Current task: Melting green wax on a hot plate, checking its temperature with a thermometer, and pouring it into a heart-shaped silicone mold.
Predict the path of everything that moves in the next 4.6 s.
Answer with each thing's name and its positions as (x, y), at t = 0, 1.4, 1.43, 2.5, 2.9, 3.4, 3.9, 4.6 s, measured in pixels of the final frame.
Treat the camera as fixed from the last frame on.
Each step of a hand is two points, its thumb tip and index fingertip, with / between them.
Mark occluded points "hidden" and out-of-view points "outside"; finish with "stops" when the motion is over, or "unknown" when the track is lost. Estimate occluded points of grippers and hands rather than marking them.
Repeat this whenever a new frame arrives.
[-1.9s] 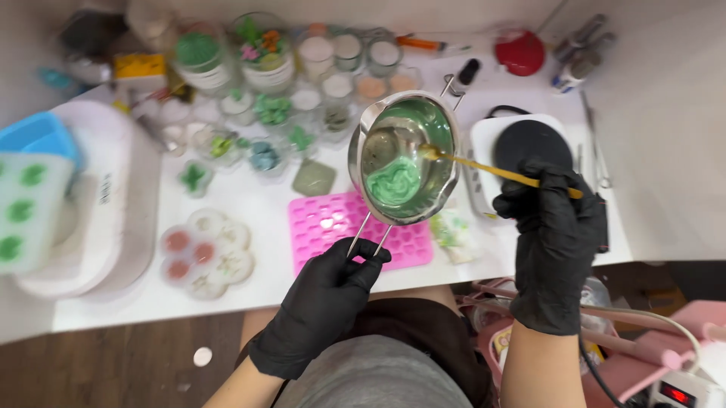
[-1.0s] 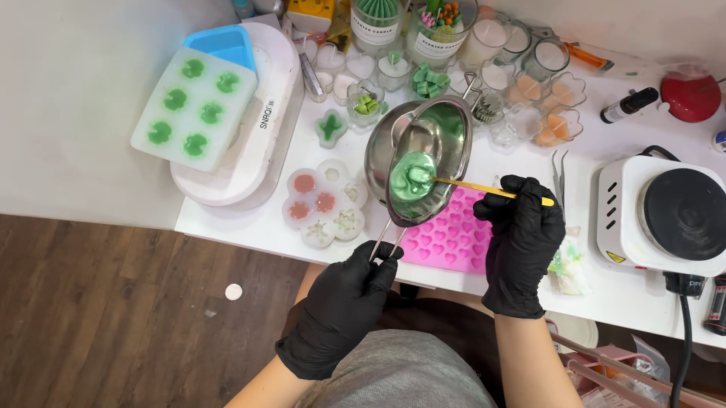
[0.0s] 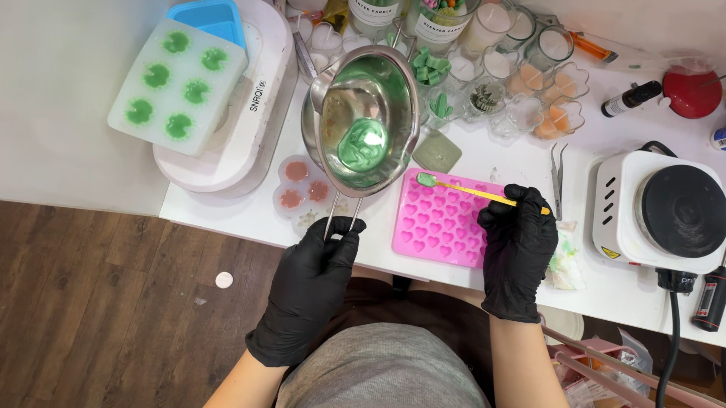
stainless steel melting pot: (362, 121) (382, 137) (383, 140) (367, 133) (361, 128) (364, 128) (364, 129) (392, 147)
long gold spoon: (482, 195) (483, 172) (479, 170) (485, 184) (485, 193) (486, 193) (487, 194) (470, 169)
left hand: (354, 244)/(357, 227) (367, 254)/(371, 237) (368, 255)/(373, 238) (356, 253)/(359, 235) (351, 250)/(355, 232) (353, 249)/(357, 232) (353, 248)/(357, 232) (368, 263)/(372, 246)
right hand: (533, 201)/(517, 193) (539, 177)/(520, 170) (536, 175)/(519, 168) (538, 186)/(519, 180) (533, 197)/(516, 190) (533, 198)/(521, 190) (530, 199)/(520, 192) (510, 177)/(501, 165)

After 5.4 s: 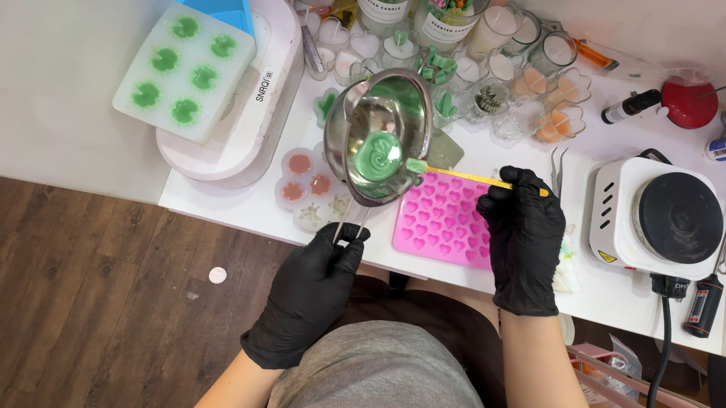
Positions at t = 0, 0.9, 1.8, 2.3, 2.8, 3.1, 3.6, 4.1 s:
stainless steel melting pot: (380, 136) (367, 128) (392, 149) (387, 140) (373, 128) (376, 130) (384, 139) (402, 149)
long gold spoon: (476, 179) (485, 193) (466, 177) (477, 181) (480, 196) (481, 196) (478, 175) (456, 179)
left hand: (357, 251)/(363, 233) (350, 245)/(352, 230) (363, 261)/(368, 242) (361, 253)/(365, 237) (353, 244)/(357, 227) (354, 246)/(358, 228) (360, 252)/(365, 236) (370, 260)/(372, 241)
right hand: (528, 182)/(512, 176) (523, 202)/(517, 193) (497, 187)/(492, 174) (525, 190)/(512, 180) (526, 204)/(513, 196) (522, 203)/(513, 195) (527, 185)/(515, 174) (500, 183)/(488, 176)

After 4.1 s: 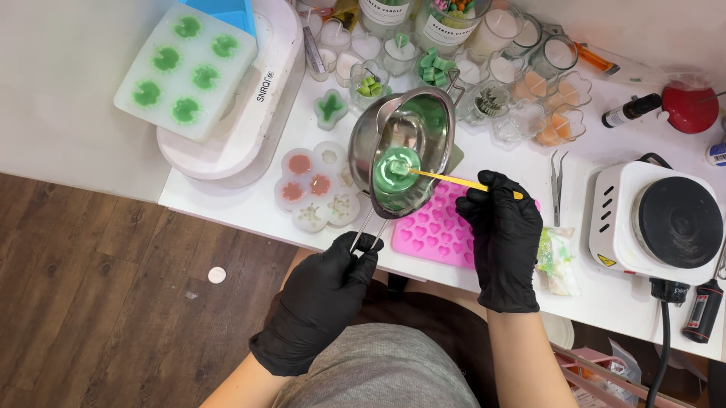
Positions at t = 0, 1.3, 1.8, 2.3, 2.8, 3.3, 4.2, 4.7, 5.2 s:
stainless steel melting pot: (404, 151) (378, 132) (388, 143) (401, 153) (393, 145) (379, 135) (387, 147) (397, 153) (380, 141)
long gold spoon: (458, 181) (486, 214) (476, 189) (457, 184) (482, 200) (481, 211) (476, 182) (452, 180) (476, 198)
left hand: (371, 262)/(373, 243) (356, 247)/(359, 230) (361, 253)/(363, 237) (369, 261)/(370, 241) (365, 256)/(367, 236) (356, 250)/(358, 233) (359, 258)/(362, 238) (367, 261)/(368, 241) (355, 252)/(357, 235)
right hand: (502, 186)/(490, 178) (523, 229)/(523, 216) (522, 200)/(510, 190) (500, 193)/(489, 183) (530, 209)/(516, 199) (526, 219)/(514, 210) (521, 194)/(510, 182) (495, 184)/(480, 176) (524, 207)/(509, 197)

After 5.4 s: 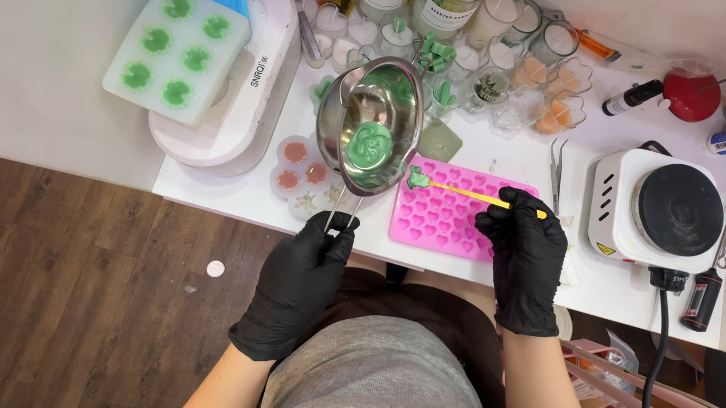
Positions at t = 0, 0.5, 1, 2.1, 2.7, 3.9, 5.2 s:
stainless steel melting pot: (371, 125) (372, 126) (377, 130) (382, 133) (376, 131) (393, 146) (382, 138)
long gold spoon: (476, 196) (483, 200) (479, 185) (478, 196) (477, 215) (462, 188) (478, 199)
left hand: (350, 239)/(351, 222) (349, 240)/(350, 223) (349, 244)/(352, 226) (354, 248)/(357, 228) (349, 245)/(350, 226) (360, 258)/(361, 236) (351, 250)/(353, 229)
right hand: (526, 206)/(514, 195) (523, 210)/(516, 200) (524, 197)/(510, 187) (528, 207)/(515, 196) (513, 227)/(512, 215) (509, 195)/(496, 185) (522, 207)/(509, 196)

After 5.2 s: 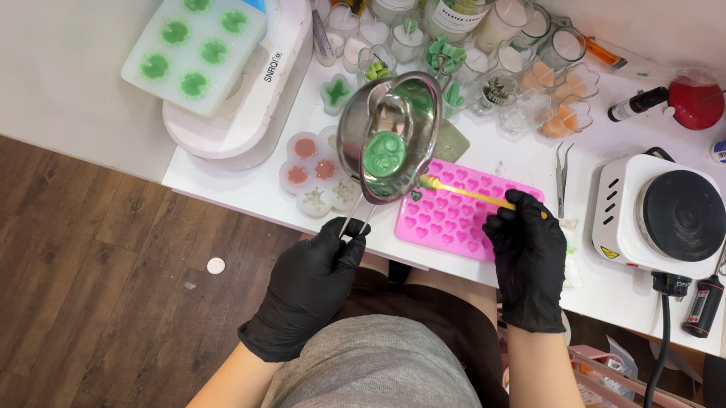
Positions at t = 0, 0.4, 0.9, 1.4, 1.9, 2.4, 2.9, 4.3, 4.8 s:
stainless steel melting pot: (390, 136) (409, 149) (401, 144) (388, 135) (383, 133) (392, 139) (406, 152) (390, 146) (409, 155)
long gold spoon: (483, 198) (465, 180) (469, 191) (480, 208) (484, 212) (482, 181) (459, 185) (487, 217) (471, 191)
left hand: (358, 246)/(360, 226) (370, 256)/(370, 234) (367, 253)/(366, 230) (360, 247)/(360, 227) (356, 245)/(358, 226) (359, 250)/(361, 230) (366, 259)/(366, 239) (360, 256)/(359, 238) (366, 266)/(366, 242)
right hand: (528, 207)/(515, 196) (506, 185)/(494, 177) (517, 197)/(502, 188) (528, 216)/(515, 205) (517, 224)/(516, 211) (526, 194)/(516, 182) (503, 192)/(491, 183) (530, 228)/(523, 217) (509, 199)/(502, 186)

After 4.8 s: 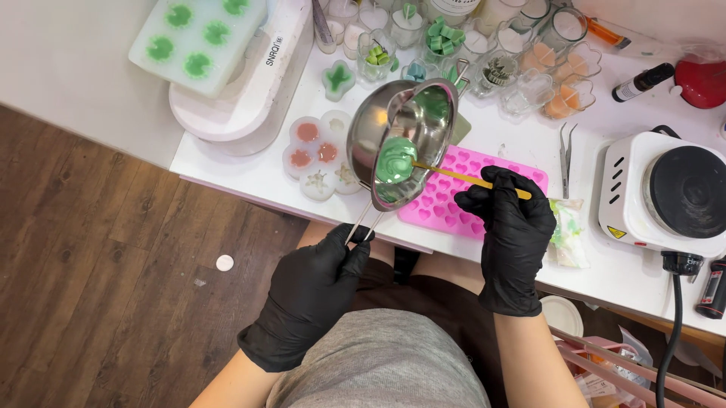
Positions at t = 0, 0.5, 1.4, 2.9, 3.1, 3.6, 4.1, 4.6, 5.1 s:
stainless steel melting pot: (404, 142) (397, 144) (375, 131) (373, 130) (374, 129) (384, 136) (411, 157) (385, 144) (374, 133)
long gold spoon: (467, 178) (471, 188) (483, 210) (481, 207) (482, 207) (479, 193) (464, 188) (473, 202) (479, 220)
left hand: (364, 251)/(364, 228) (361, 250)/(362, 229) (351, 240)/(352, 223) (348, 241)/(348, 225) (348, 240)/(347, 225) (352, 246)/(353, 228) (366, 262)/(369, 238) (354, 250)/(355, 229) (346, 242)/(347, 224)
right hand: (505, 185)/(498, 173) (522, 195)/(510, 185) (518, 221)/(516, 209) (527, 214)/(516, 204) (523, 216)/(514, 205) (526, 203)/(512, 193) (506, 193)/(494, 182) (524, 213)/(514, 200) (517, 232)/(513, 220)

